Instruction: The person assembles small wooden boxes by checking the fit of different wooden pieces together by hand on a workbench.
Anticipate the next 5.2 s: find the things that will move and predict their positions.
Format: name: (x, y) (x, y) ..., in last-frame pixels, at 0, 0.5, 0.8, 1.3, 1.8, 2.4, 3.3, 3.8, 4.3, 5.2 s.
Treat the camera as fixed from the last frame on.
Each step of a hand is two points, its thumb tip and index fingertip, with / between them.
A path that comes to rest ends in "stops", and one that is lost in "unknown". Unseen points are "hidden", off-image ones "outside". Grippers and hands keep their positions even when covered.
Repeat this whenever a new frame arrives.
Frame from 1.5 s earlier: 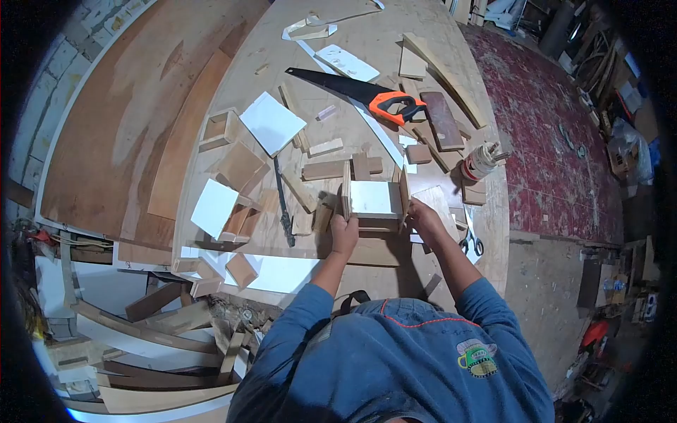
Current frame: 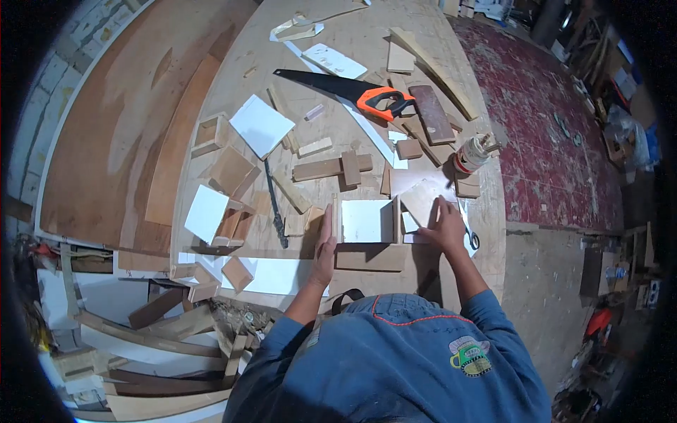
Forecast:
light rectangular plywood panel: (426, 202) (361, 218) (361, 221) (366, 220) stops
left hand: (333, 238)/(328, 208) (324, 229)/(328, 217) (330, 229)/(329, 217) stops
right hand: (424, 231)/(442, 198) (386, 245)/(373, 183) (385, 237)/(381, 184) (407, 220)/(405, 218) (409, 215)/(408, 211) (408, 214)/(408, 214) (406, 211)/(409, 213) (404, 220)/(404, 215) (404, 223)/(405, 219) (406, 223)/(404, 213)

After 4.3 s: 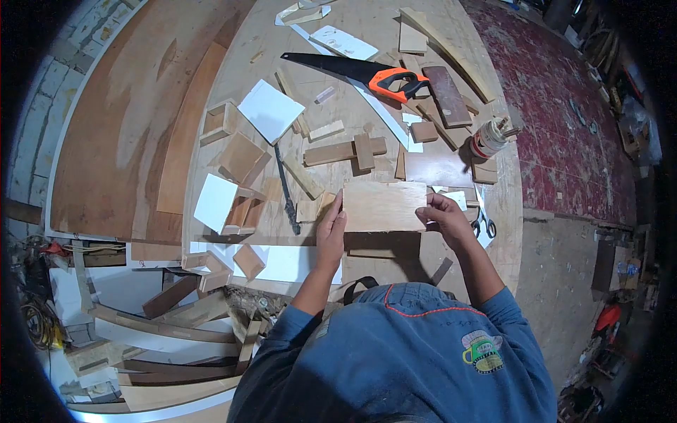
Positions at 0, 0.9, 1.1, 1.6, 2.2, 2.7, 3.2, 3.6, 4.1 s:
left hand: (344, 213)/(340, 194) (344, 213)/(341, 193) (343, 213)/(340, 191) (344, 213)/(340, 190) (344, 215)/(339, 191) (408, 240)/(411, 229) (414, 235)/(415, 228) stops
right hand: (419, 210)/(421, 206) (421, 210)/(419, 200) (425, 222)/(426, 192) (425, 234)/(426, 222) (423, 235)/(423, 226) (440, 232)/(445, 212) (430, 227)/(433, 209) (429, 225)/(431, 206) (430, 220)/(433, 197)

